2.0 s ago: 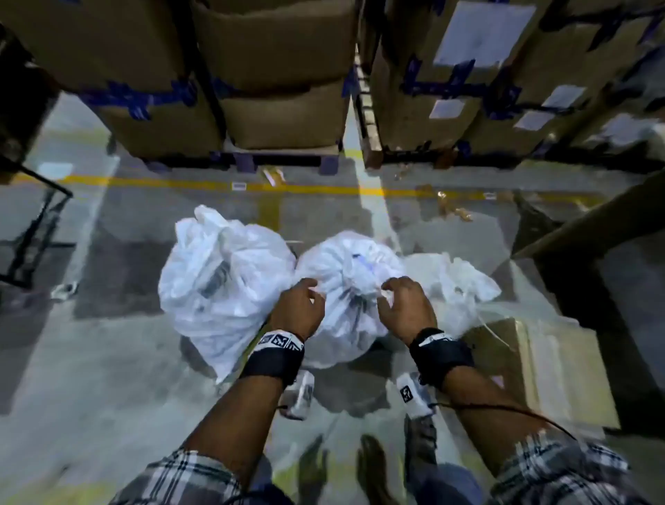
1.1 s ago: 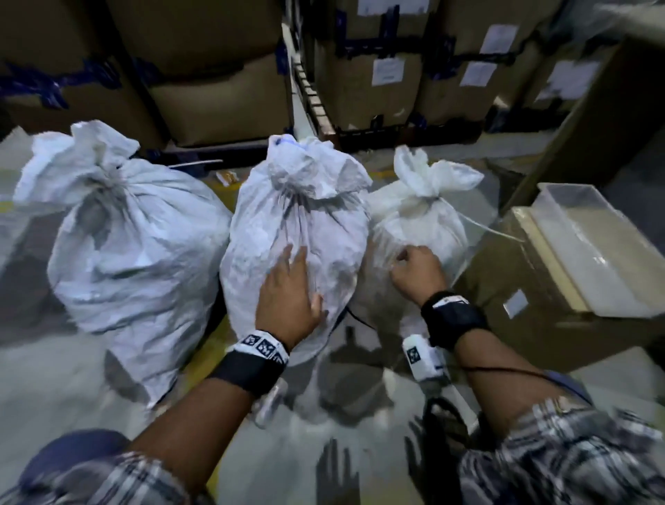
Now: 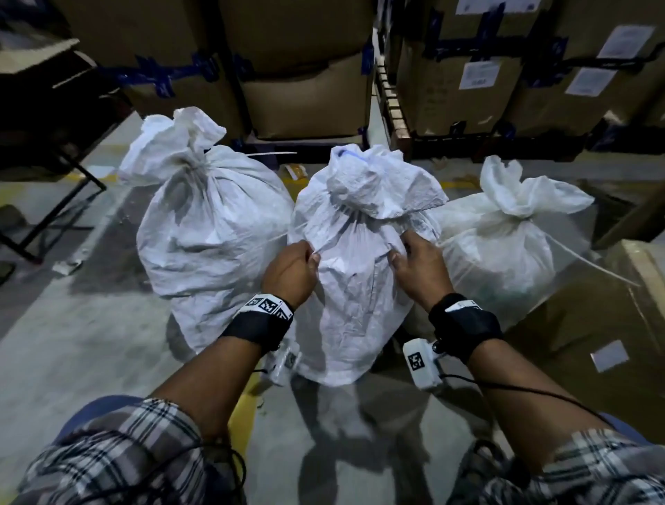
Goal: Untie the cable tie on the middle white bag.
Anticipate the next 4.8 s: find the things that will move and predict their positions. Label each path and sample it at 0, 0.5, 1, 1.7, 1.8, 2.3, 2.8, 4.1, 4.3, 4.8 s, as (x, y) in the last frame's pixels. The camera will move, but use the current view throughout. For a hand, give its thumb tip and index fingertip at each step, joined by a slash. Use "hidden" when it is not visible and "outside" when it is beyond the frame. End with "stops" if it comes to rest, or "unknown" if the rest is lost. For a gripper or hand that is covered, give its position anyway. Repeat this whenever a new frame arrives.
white woven sack with blue print: (355, 266) (343, 321) (363, 316) (369, 322) (370, 322) (367, 324) (356, 321) (367, 320) (366, 320) (360, 325)
white plastic cable tie: (293, 231) (293, 231) (293, 231) (293, 231) (293, 231) (293, 231) (395, 266) (400, 264) (400, 261) (395, 278)
left hand: (315, 253)/(308, 263) (313, 305)/(299, 293) (366, 301)/(359, 249) (391, 290)/(397, 244) (385, 252)/(391, 232) (379, 198)/(384, 209) (377, 246)/(371, 225) (391, 279)/(383, 230) (380, 278)/(377, 229) (373, 280)/(387, 233)
right hand: (391, 254)/(397, 251) (370, 320)/(391, 307) (395, 261)/(411, 272) (447, 238)/(456, 264) (443, 236)/(449, 261) (390, 291)/(409, 267) (403, 279)/(396, 260) (395, 272)/(413, 279) (414, 273)/(408, 266) (391, 272)/(391, 276)

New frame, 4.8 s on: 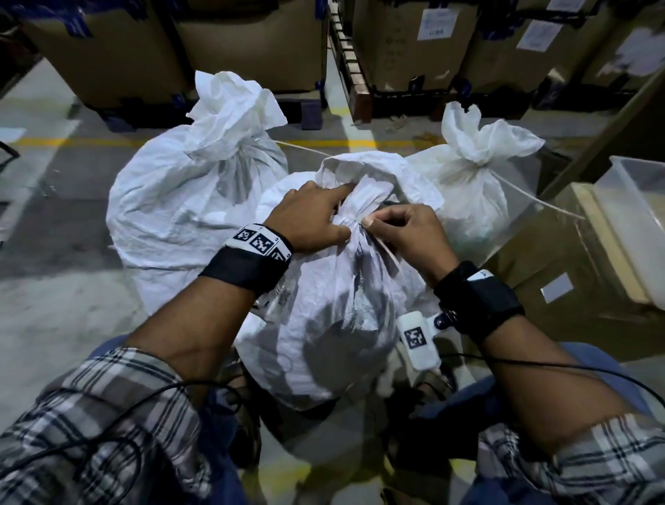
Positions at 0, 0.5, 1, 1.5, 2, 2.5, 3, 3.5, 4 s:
white plastic cable tie: (369, 229) (360, 231) (369, 227) (357, 234) (367, 232) (353, 243) (359, 243) (362, 245) (358, 257)
left hand: (347, 231)/(358, 182) (345, 228)/(346, 193) (351, 233)/(350, 215) (345, 227)/(346, 212) (347, 228)/(354, 215) (343, 231)/(348, 228) (345, 232)/(347, 228) (344, 232)/(349, 232) (343, 225)/(343, 228)
right hand: (365, 221)/(365, 225) (366, 232)/(359, 232) (372, 223)/(360, 225) (367, 225)/(357, 227) (370, 223)/(360, 222) (362, 229)/(357, 231) (366, 230)/(358, 233) (369, 230)/(357, 230) (354, 201)/(357, 209)

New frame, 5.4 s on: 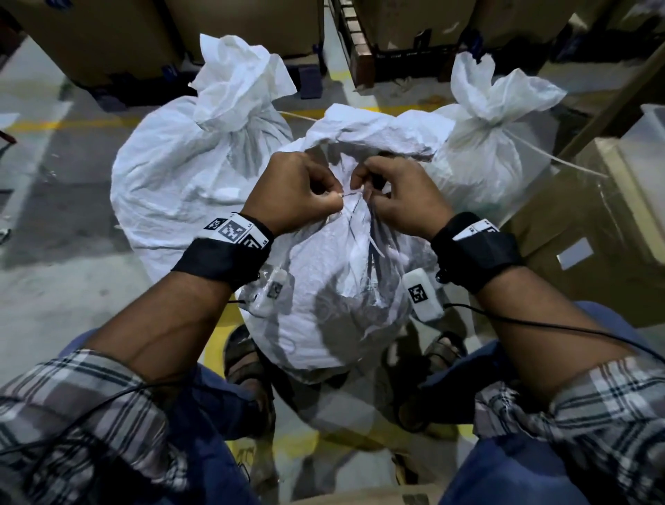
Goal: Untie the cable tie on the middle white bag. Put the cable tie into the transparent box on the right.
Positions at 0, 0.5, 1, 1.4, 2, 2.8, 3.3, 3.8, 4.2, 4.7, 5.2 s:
white plastic cable tie: (350, 194) (354, 197) (354, 201) (352, 203) (359, 199) (357, 204) (358, 205) (346, 168) (320, 142) (239, 117) (632, 4)
left hand: (334, 195)/(339, 195) (341, 196)/(345, 195) (344, 202)/(348, 201) (348, 203)/(351, 201) (353, 200)/(353, 196) (355, 201)/(356, 198) (352, 205)/(357, 201) (329, 143)/(325, 150) (282, 105)/(290, 109) (105, 58)/(112, 56) outside
right hand: (372, 193)/(357, 190) (367, 193)/(372, 195) (366, 203)/(371, 200) (359, 200)/(362, 200) (370, 197)/(375, 195) (360, 203)/(365, 197) (363, 203)/(364, 199) (362, 179)/(370, 174) (350, 174)/(348, 183) (365, 179)/(365, 181) (650, 113)/(646, 137)

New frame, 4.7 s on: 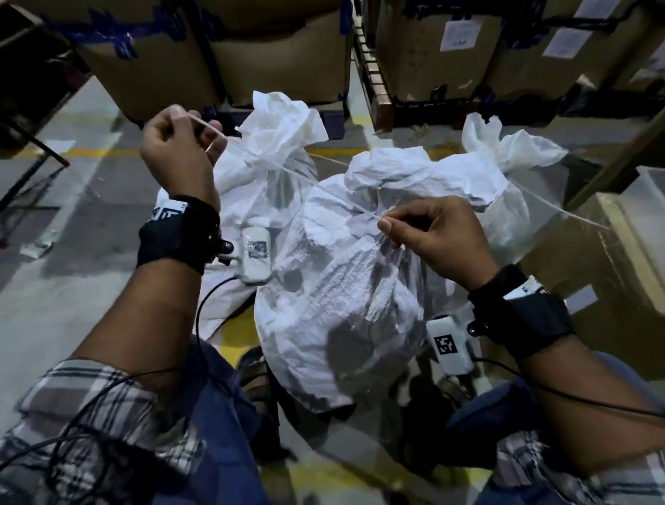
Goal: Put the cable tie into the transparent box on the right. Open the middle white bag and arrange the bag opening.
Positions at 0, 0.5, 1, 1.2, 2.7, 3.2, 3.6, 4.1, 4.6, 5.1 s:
white woven sack with blue print: (343, 286) (343, 286) (343, 286) (343, 286) (343, 286) (343, 286) (354, 287) (348, 284) (346, 268) (325, 287)
white plastic cable tie: (286, 170) (595, 109) outside outside outside outside hidden hidden hidden hidden
left hand: (180, 116)/(186, 115) (479, 45)/(478, 45) outside outside outside (585, 99)/(588, 100) (383, 213)/(348, 163) (347, 237)/(336, 226) (279, 208)/(280, 204) (256, 215)/(252, 210)
right hand: (383, 221)/(382, 223) (629, 183)/(628, 201) outside outside outside (568, 179)/(567, 194) (430, 206)/(436, 196) (385, 228)/(405, 201) (416, 202)/(480, 132) (416, 223)/(414, 212)

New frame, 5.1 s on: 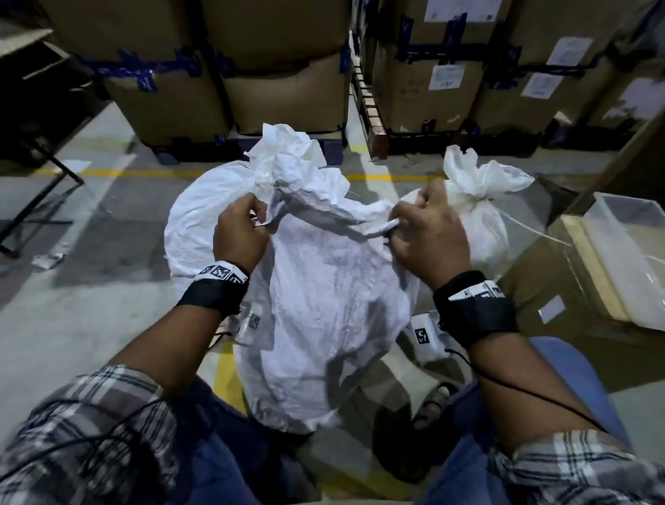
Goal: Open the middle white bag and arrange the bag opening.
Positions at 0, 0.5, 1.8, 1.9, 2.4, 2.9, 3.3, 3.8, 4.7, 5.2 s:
white woven sack with blue print: (322, 297) (303, 269) (308, 274) (305, 268) (310, 264) (293, 253) (292, 240) (287, 249) (280, 256) (281, 265)
left hand: (264, 226)/(261, 222) (255, 202)/(253, 200) (267, 185)/(270, 185) (260, 176)/(261, 166) (321, 206)/(337, 169) (280, 191)/(297, 183) (269, 164)/(277, 159) (216, 178)/(221, 171) (210, 207)/(230, 187) (230, 264)/(248, 228)
right hand: (399, 234)/(398, 225) (337, 277)/(343, 252) (344, 269)/(357, 225) (349, 255)/(361, 206) (387, 229)/(395, 226) (365, 235)/(365, 211) (385, 182)/(352, 164) (362, 223)/(358, 214) (353, 241)/(371, 222) (368, 238)/(363, 235)

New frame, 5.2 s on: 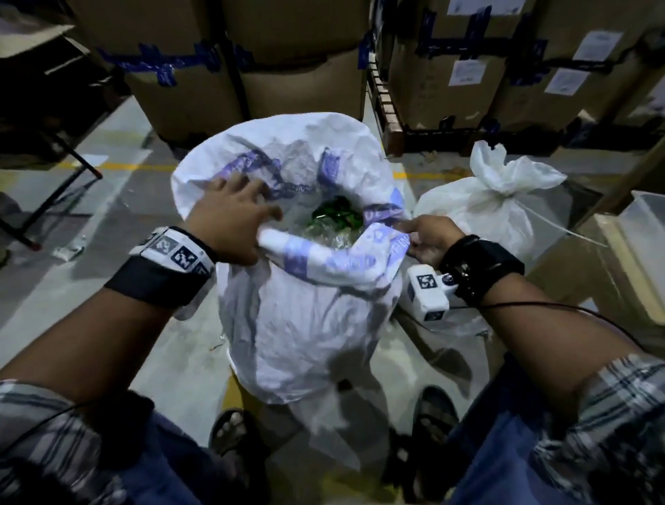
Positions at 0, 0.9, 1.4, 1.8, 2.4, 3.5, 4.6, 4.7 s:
white woven sack with blue print: (306, 260) (303, 254) (306, 260) (338, 267) (334, 269) (321, 281) (315, 296) (308, 298)
left hand: (257, 258)/(274, 223) (293, 230)/(338, 206) (338, 266)/(341, 243) (299, 230)/(311, 232) (358, 277)/(340, 242) (360, 298)/(343, 262) (367, 275)/(352, 228) (355, 265)/(348, 230)
right hand: (396, 234)/(390, 232) (408, 202)/(424, 223) (424, 230)/(405, 226) (413, 213)/(403, 208) (419, 204)/(421, 215) (402, 229)/(403, 223) (407, 223)/(391, 221) (409, 221)/(391, 217)

